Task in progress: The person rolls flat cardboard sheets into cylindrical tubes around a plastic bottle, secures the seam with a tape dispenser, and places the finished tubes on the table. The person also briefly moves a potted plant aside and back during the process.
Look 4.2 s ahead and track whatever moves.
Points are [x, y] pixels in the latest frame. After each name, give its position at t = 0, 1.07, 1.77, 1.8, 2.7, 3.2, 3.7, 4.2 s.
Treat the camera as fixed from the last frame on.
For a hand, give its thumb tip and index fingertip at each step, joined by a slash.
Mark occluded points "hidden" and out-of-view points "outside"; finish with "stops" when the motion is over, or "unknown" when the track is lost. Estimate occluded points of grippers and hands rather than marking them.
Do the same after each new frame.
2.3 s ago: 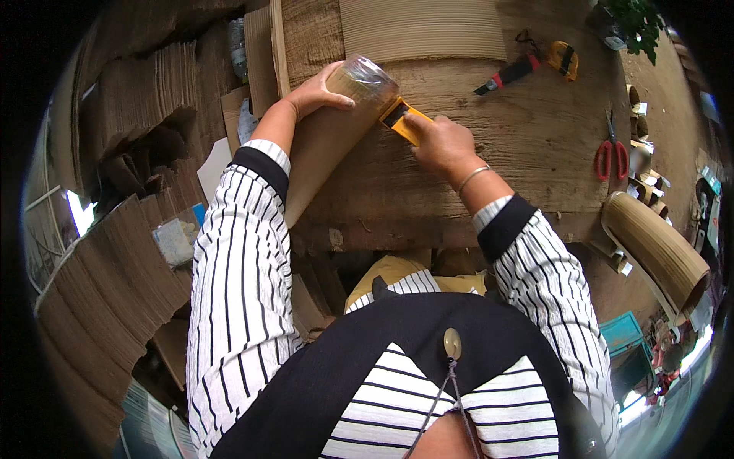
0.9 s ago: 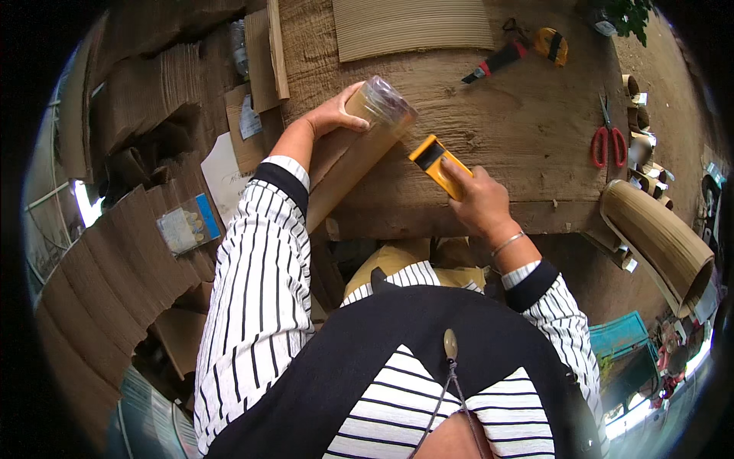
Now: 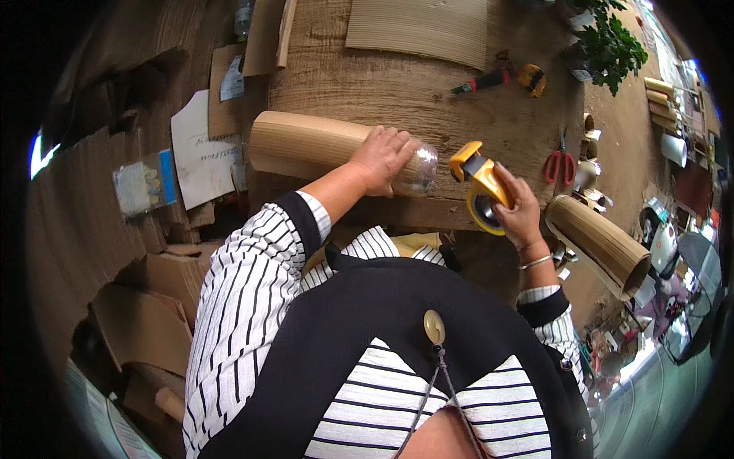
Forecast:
rolled cardboard tube with taped base: [338, 151] [335, 125] [345, 119] [350, 118] [336, 188] [342, 180] [355, 181] [334, 164]
yellow tape dispenser: [483, 187] [457, 150] [395, 196] [390, 188] [460, 194] [442, 172] [419, 242] [414, 248]
left hand: [390, 193]/[416, 137] [396, 167]/[412, 113] [409, 147]/[411, 97] [410, 150]/[415, 98] [393, 220]/[389, 166] [406, 196]/[407, 138] [405, 178]/[401, 130] [408, 155]/[414, 111]
right hand: [493, 203]/[498, 166] [463, 154]/[461, 126] [403, 203]/[404, 185] [395, 187]/[396, 173] [470, 194]/[451, 173] [448, 175]/[444, 148] [422, 245]/[415, 217] [414, 250]/[407, 227]

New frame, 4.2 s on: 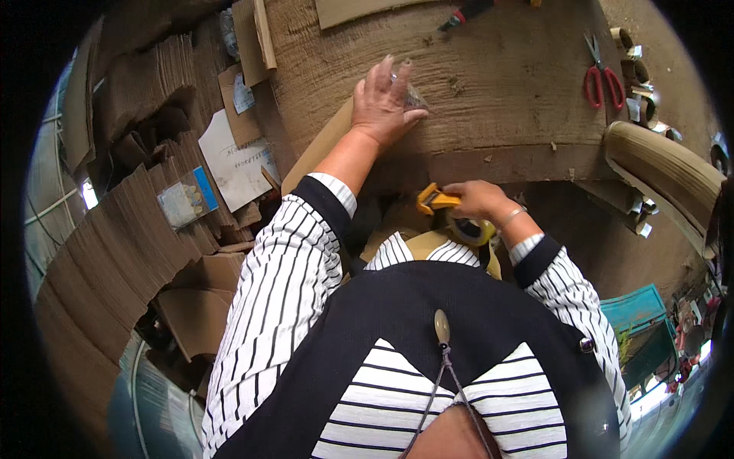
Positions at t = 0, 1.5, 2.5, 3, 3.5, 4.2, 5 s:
rolled cardboard tube with taped base: [342, 140] [421, 99] [423, 177] [422, 149] [413, 153] [408, 156] [369, 154]
yellow tape dispenser: [456, 213] [542, 141] [506, 141] [494, 141] [477, 135] [477, 135] [477, 170]
left hand: [420, 112]/[404, 62] [379, 47]/[378, 28] [425, 103]/[413, 63] [383, 197]/[383, 186] [371, 255]/[373, 207] [391, 198]/[387, 196] [326, 221]/[318, 184]
right hand: [455, 215]/[447, 191] [557, 167]/[569, 118] [545, 178]/[533, 108] [527, 160]/[483, 103] [501, 141]/[454, 95] [501, 150]/[456, 103] [497, 189]/[463, 144]

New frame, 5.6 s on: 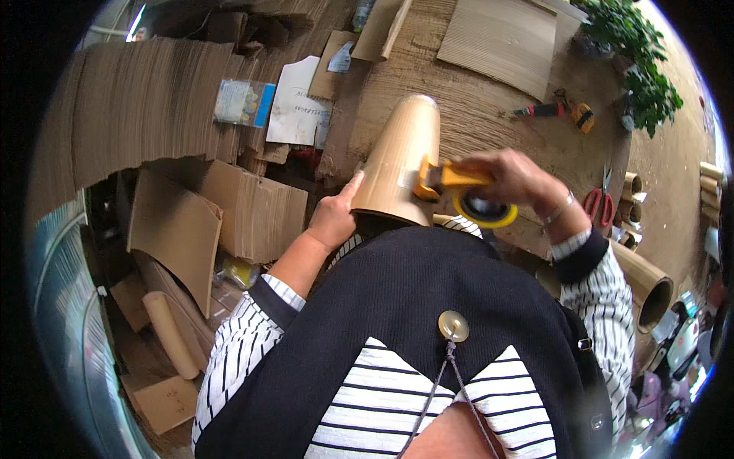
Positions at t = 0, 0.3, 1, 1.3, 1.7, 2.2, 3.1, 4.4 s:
rolled cardboard tube with taped base: [401, 161] [384, 158] [379, 164] [363, 163] [373, 109] [431, 117] [438, 133] [357, 127]
yellow tape dispenser: [464, 189] [444, 163] [440, 188] [502, 166] [535, 189] [518, 205] stops
white paper label: [342, 57] [342, 57] [342, 57] [342, 57] [342, 57] [342, 57] [348, 57] [360, 44]
left hand: [350, 205]/[359, 170] [349, 204]/[341, 171] [335, 211]/[344, 170] [327, 196]/[322, 164] [340, 94]/[344, 100] [413, 85]/[409, 84] [353, 75]/[349, 74] [377, 80]/[382, 61]
right hand: [473, 195]/[455, 162] [440, 164]/[420, 138] [431, 180]/[417, 171] [504, 168]/[496, 147] [542, 189]/[541, 185] [503, 120]/[516, 97] [482, 115]/[485, 100] [405, 61]/[410, 43]

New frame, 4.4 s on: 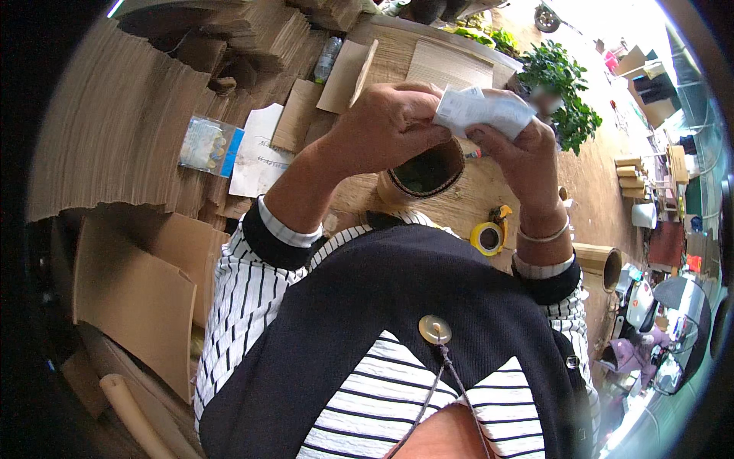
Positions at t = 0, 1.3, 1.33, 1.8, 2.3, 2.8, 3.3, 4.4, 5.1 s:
rolled cardboard tube with taped base: [417, 174] [432, 173] [432, 173] [434, 177] [430, 174] [416, 161] [426, 160] [616, 200] [579, 283]
white paper label: [482, 112] [500, 139] [498, 135] [452, 121] [438, 114] [466, 119] [469, 144] [665, 225] [630, 293]
left hand: [443, 135]/[444, 121] [425, 159]/[448, 147] [425, 158]/[448, 148] [431, 155]/[444, 153] [428, 152]/[444, 146] [410, 133]/[427, 115] [439, 134]/[450, 116] [447, 183]/[456, 170] [526, 226]/[537, 222]
right hand: [472, 125]/[474, 111] [495, 169]/[503, 164] [494, 166]/[502, 160] [459, 155]/[463, 153] [460, 153]/[465, 155] [448, 156]/[464, 134] [423, 207]/[430, 200] [613, 214]/[615, 213] [573, 315]/[584, 317]

